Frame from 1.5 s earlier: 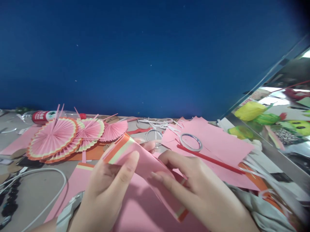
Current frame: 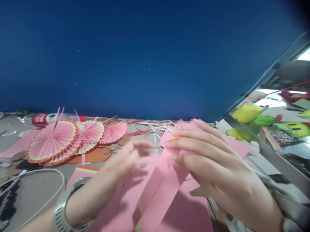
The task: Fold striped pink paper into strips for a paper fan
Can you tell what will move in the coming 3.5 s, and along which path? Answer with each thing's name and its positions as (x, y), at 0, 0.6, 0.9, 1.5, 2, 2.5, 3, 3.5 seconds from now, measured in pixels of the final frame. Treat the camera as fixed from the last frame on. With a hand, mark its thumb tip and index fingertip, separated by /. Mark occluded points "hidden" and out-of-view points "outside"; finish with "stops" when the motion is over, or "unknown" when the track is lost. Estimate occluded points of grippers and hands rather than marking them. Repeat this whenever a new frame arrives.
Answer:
folded pink paper strip with orange and yellow striped ends: (161, 187) (155, 182) (152, 182) (160, 184) (161, 178) (166, 169) (158, 178) (151, 175)
left hand: (139, 156)/(152, 151) (166, 176)/(178, 195) (160, 168)/(173, 196) (161, 174)/(176, 203) (170, 186)/(173, 226) (173, 193)/(180, 229) (168, 184)/(172, 216) (161, 172)/(165, 197)
right hand: (188, 160)/(176, 166) (162, 151)/(163, 160) (160, 151)/(162, 162) (175, 140)/(179, 159) (179, 136)/(182, 154) (185, 129)/(190, 147) (169, 142)/(174, 156) (163, 157)/(170, 173)

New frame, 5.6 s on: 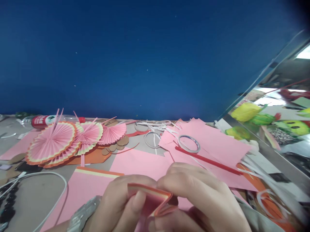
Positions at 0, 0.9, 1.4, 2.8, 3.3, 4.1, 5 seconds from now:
folded pink paper strip with orange and yellow striped ends: (151, 206) (153, 209) (151, 201) (153, 198) (151, 195) (154, 198) (155, 215)
left hand: (144, 196)/(160, 189) (167, 222)/(156, 210) (153, 193)/(154, 210) (160, 197)/(159, 203) (155, 195)/(155, 204) (146, 199)/(152, 203) (145, 216)/(145, 222)

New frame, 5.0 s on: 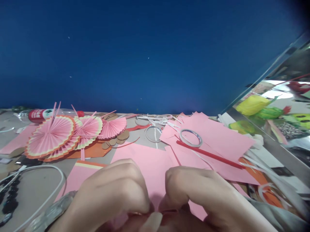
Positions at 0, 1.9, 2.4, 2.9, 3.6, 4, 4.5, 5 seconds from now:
folded pink paper strip with orange and yellow striped ends: (157, 214) (154, 212) (155, 219) (146, 207) (149, 201) (149, 196) (146, 192) (141, 197)
left hand: (146, 217)/(146, 221) (146, 208)/(130, 219) (144, 219)/outside (142, 210)/(139, 214) (146, 174)/(135, 195) (157, 177)/(160, 193) (154, 177)/(155, 189) (149, 166)/(135, 183)
right hand: (163, 203)/(166, 215) (165, 216)/(150, 209) (159, 229)/(157, 220) (156, 208)/(165, 216) (153, 177)/(173, 197) (156, 162)/(171, 183) (158, 162)/(167, 183) (154, 154)/(161, 173)

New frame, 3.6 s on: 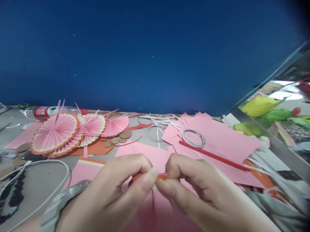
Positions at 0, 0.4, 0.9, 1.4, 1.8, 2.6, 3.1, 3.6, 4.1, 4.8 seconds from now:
folded pink paper strip with orange and yellow striped ends: (154, 200) (154, 196) (150, 192) (145, 196) (149, 187) (153, 178) (153, 178) (157, 174) (168, 164) (169, 163)
left hand: (151, 173)/(139, 193) (162, 176)/(165, 192) (158, 176)/(160, 189) (153, 165)/(138, 182) (158, 168)/(148, 185) (161, 162)/(172, 203) (171, 173)/(165, 215) (172, 177)/(169, 213) (171, 176)/(177, 225) (171, 175)/(182, 201)
right hand: (158, 176)/(178, 197) (161, 162)/(177, 183) (163, 161)/(172, 183) (159, 153)/(166, 172) (164, 146)/(175, 165) (168, 140)/(177, 158) (167, 139)/(177, 155) (176, 134)/(185, 152) (188, 124)/(195, 140) (189, 122)/(198, 138)

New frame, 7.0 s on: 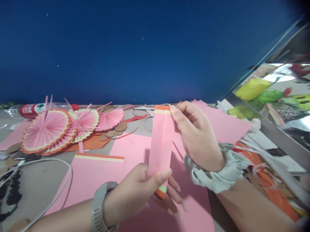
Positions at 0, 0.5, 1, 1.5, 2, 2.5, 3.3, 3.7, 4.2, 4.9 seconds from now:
folded pink paper strip with orange and yellow striped ends: (161, 150) (158, 151) (152, 150) (154, 152) (156, 154) (157, 156) (158, 158) (157, 156) (154, 159) (149, 133)
left hand: (169, 168)/(176, 192) (166, 168)/(180, 214) (163, 164)/(160, 206) (168, 170)/(155, 199) (173, 179)/(178, 206) (177, 186)/(179, 212) (182, 197)/outside (179, 183)/(183, 217) (171, 170)/(175, 196) (156, 148)/(159, 169)
right hand: (172, 108)/(179, 121) (164, 114)/(172, 122) (154, 124)/(162, 130) (154, 123)/(161, 130) (156, 121)/(164, 128) (156, 121)/(164, 129) (158, 119)/(167, 127) (159, 118)/(168, 128) (159, 119)/(168, 130) (145, 138)/(160, 161)

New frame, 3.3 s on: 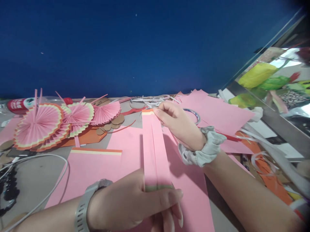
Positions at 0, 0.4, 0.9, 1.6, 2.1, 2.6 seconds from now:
folded pink paper strip with orange and yellow striped ends: (155, 150) (154, 148) (151, 151) (145, 124) (179, 121) (193, 137)
left hand: (180, 188)/(179, 225) (178, 174)/(182, 208) (169, 161)/(174, 187) (153, 139)/(157, 161) (146, 135)/(149, 151) (140, 135)/(138, 166)
right hand: (156, 110)/(165, 118) (157, 108)/(166, 118) (156, 109)/(166, 120) (141, 129)/(157, 153) (143, 127)/(150, 166) (147, 131)/(137, 149)

